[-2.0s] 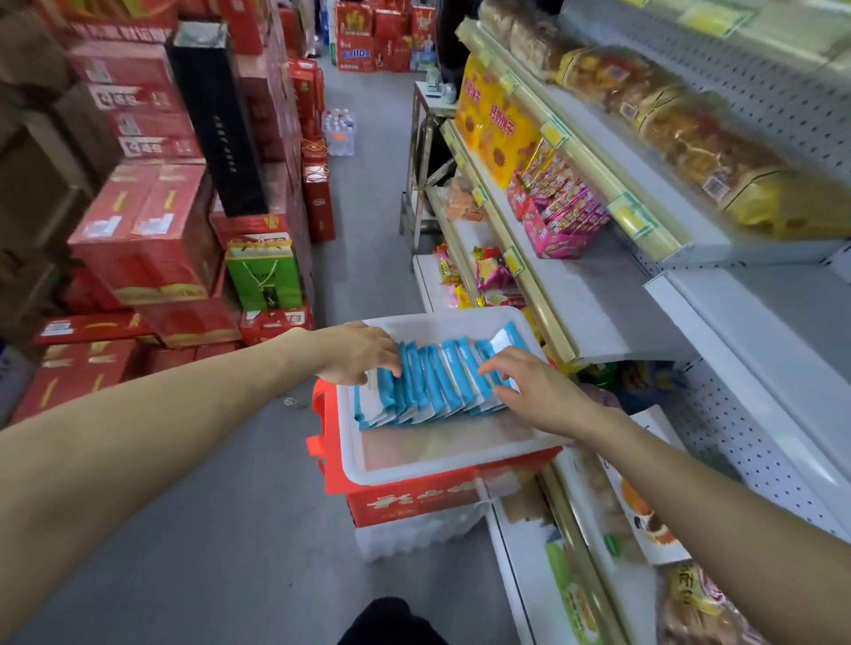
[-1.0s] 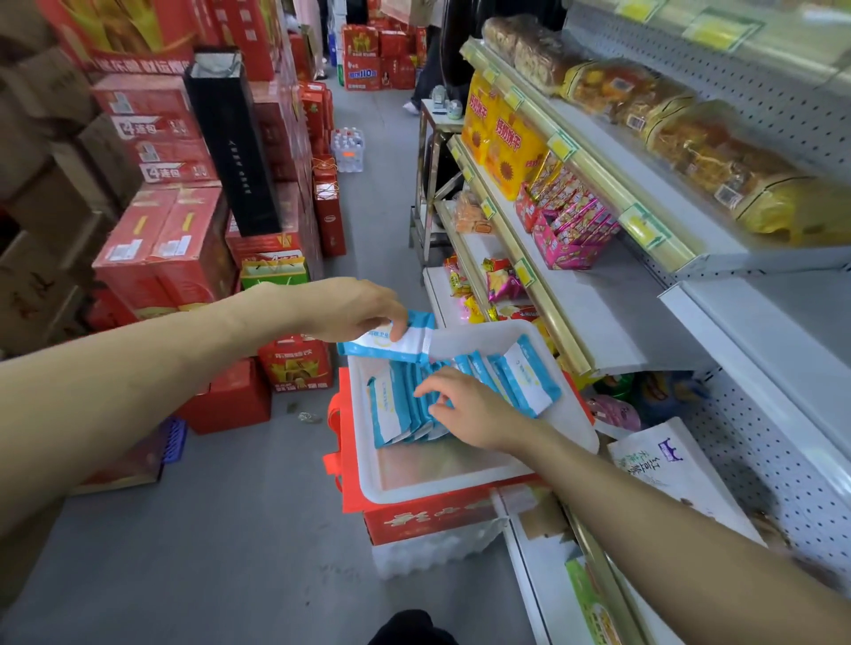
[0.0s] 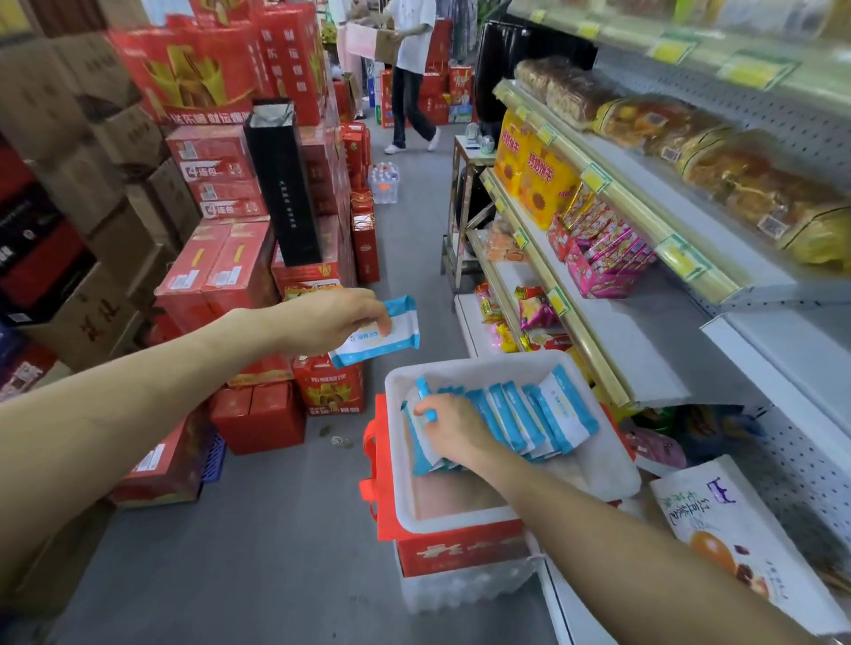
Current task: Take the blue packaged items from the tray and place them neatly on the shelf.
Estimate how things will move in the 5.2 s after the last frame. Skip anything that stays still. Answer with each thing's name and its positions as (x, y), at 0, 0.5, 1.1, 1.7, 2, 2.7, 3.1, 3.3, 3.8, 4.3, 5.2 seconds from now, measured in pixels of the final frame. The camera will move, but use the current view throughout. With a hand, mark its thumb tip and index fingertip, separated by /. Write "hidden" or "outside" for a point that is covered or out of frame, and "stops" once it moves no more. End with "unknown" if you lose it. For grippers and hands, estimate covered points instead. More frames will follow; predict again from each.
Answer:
blue and white wipes packet: (378, 334) (586, 320) outside outside outside hidden hidden outside outside outside hidden
blue and white wipes packet: (424, 419) (695, 414) hidden hidden hidden hidden hidden hidden hidden hidden hidden
left hand: (364, 319)/(385, 333) (570, 311)/(622, 326) outside outside outside unknown
right hand: (435, 419)/(418, 408) (738, 426)/(677, 401) unknown

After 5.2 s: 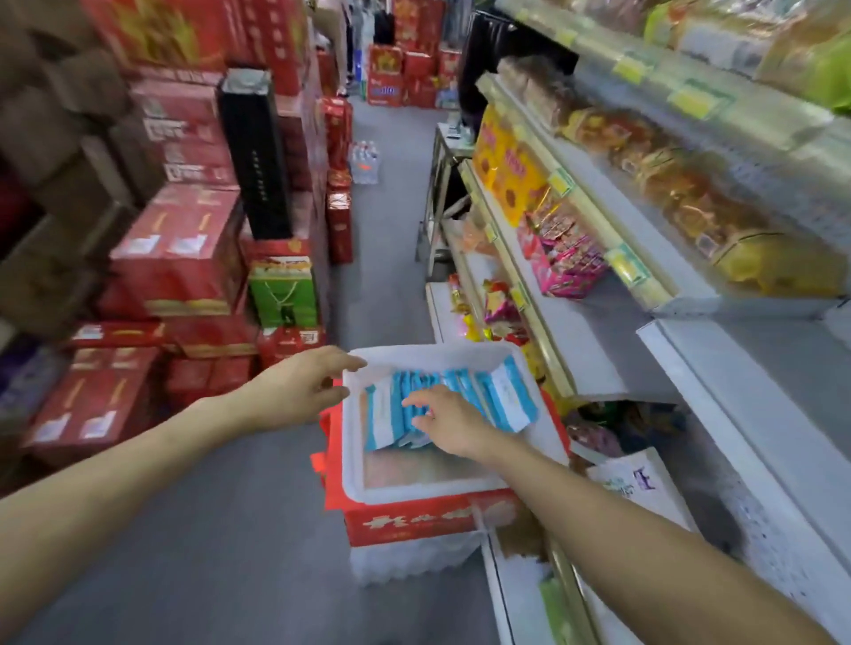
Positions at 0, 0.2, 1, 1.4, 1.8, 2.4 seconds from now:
blue and white wipes packet: (384, 412) (384, 412) (436, 394) (543, 421) (544, 432) (545, 433)
left hand: (342, 390)/(360, 364) (322, 390)/(341, 367) (364, 377)/(386, 362) (395, 399)/(418, 397) (370, 404)/(393, 403) (359, 419)/(372, 414)
right hand: (420, 421)/(409, 407) (397, 417)/(389, 401) (453, 397)/(427, 388) (563, 430)/(539, 412) (560, 441)/(537, 421) (560, 440)/(537, 422)

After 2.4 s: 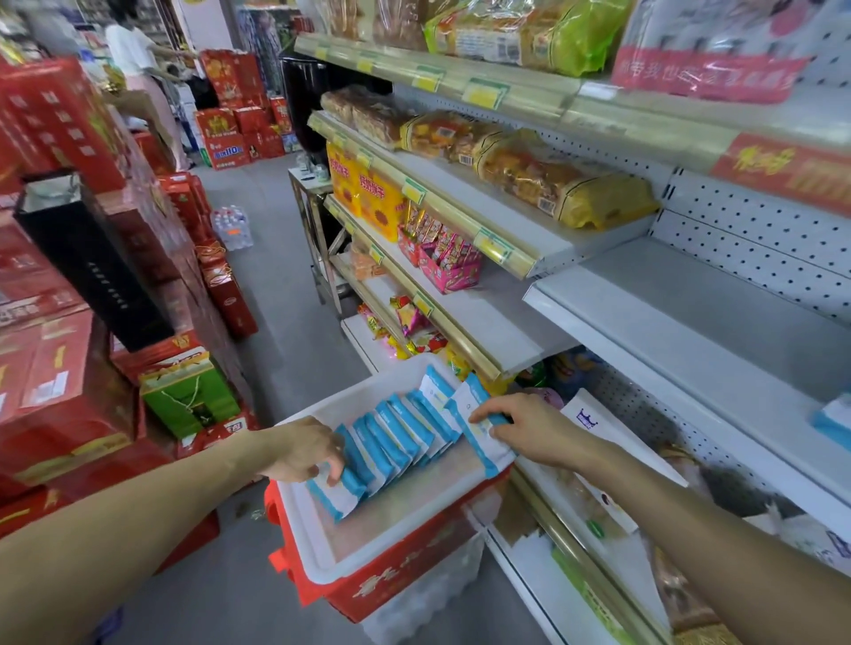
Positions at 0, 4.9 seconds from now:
blue and white wipes packet: (336, 489) outside
left hand: (305, 493)/(318, 481) (746, 398)/(781, 402)
right hand: (496, 425)/(471, 417) outside

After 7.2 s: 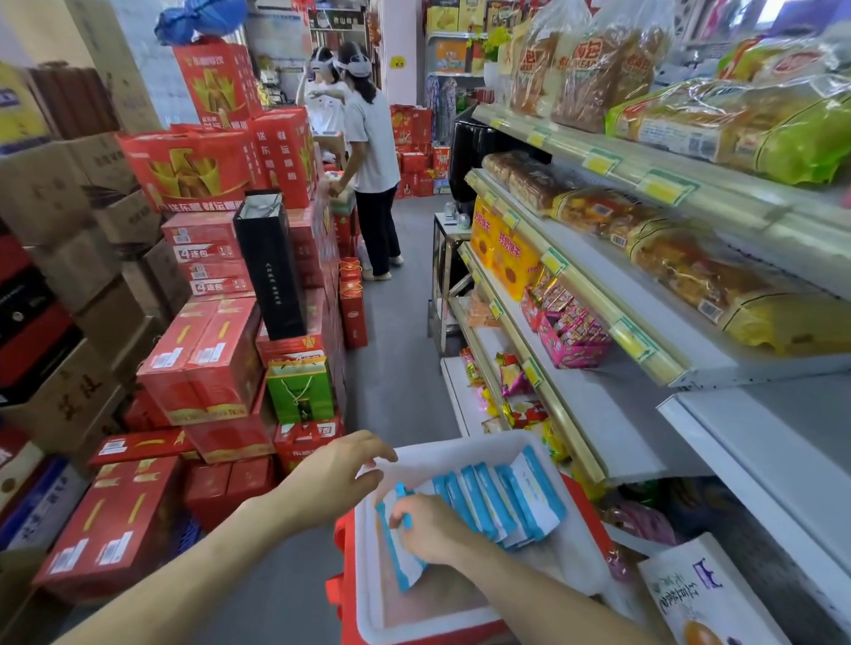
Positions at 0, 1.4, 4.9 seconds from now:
blue and white wipes packet: (403, 536) (505, 485) hidden
left hand: (378, 469)/(395, 459) (407, 516)/(420, 500) unknown
right hand: (405, 519)/(393, 515) (514, 492)/(493, 480) unknown

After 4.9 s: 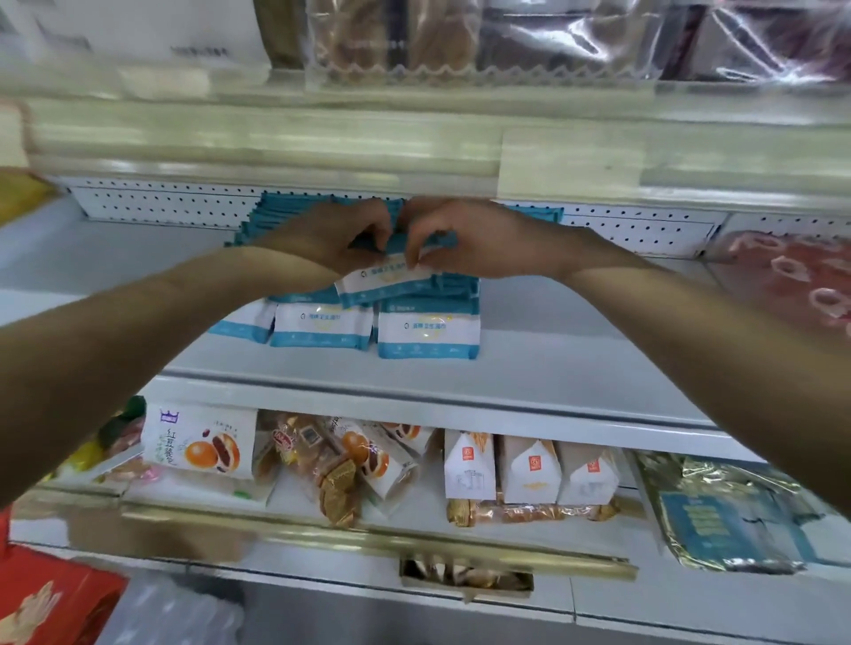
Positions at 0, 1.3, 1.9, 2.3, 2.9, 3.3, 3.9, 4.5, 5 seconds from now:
blue and white wipes packet: (386, 275) (513, 247) (502, 248) (503, 231) hidden hidden hidden hidden hidden
left hand: (382, 248)/(381, 243) (261, 300)/(277, 287) (209, 320)/(225, 310) (110, 371)/(123, 366) outside outside outside outside outside
right hand: (425, 266)/(414, 270) (541, 249)/(528, 256) (527, 235)/(512, 232) (318, 221)/(298, 216) outside outside outside outside outside

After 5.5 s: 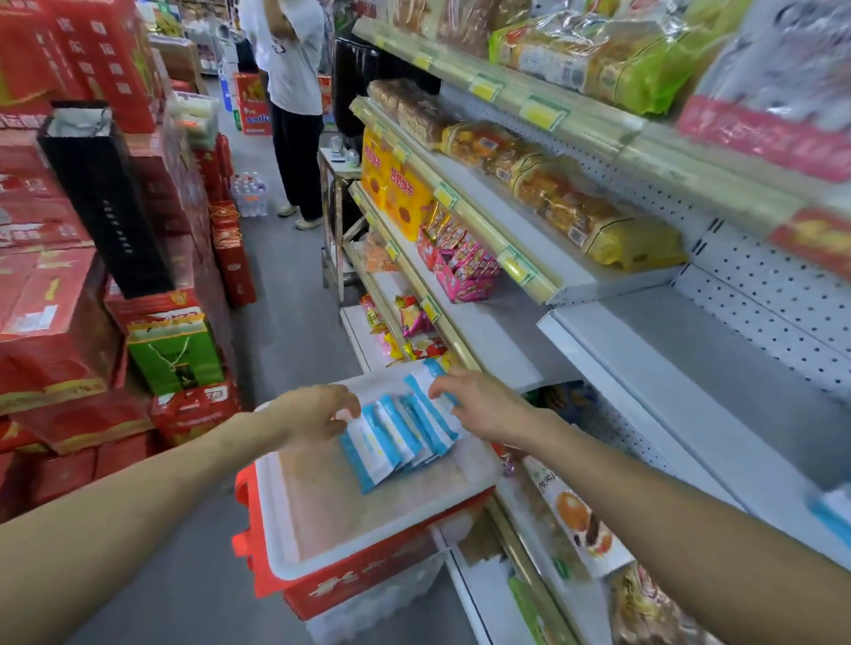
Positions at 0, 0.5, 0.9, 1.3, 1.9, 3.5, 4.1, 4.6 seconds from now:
blue and white wipes packet: (436, 396) (472, 402) (462, 410) (448, 404) (636, 401) outside outside hidden
blue and white wipes packet: (368, 452) (368, 452) (365, 460) (359, 435) (558, 385) outside outside outside
left hand: (342, 423)/(358, 416) (363, 450)/(397, 429) (357, 451)/(373, 430) (343, 420)/(353, 432) (507, 370)/(559, 376) outside outside outside
right hand: (464, 406)/(434, 396) (496, 406)/(463, 395) (486, 414)/(454, 403) (465, 410)/(446, 414) (673, 420)/(620, 392) outside outside outside

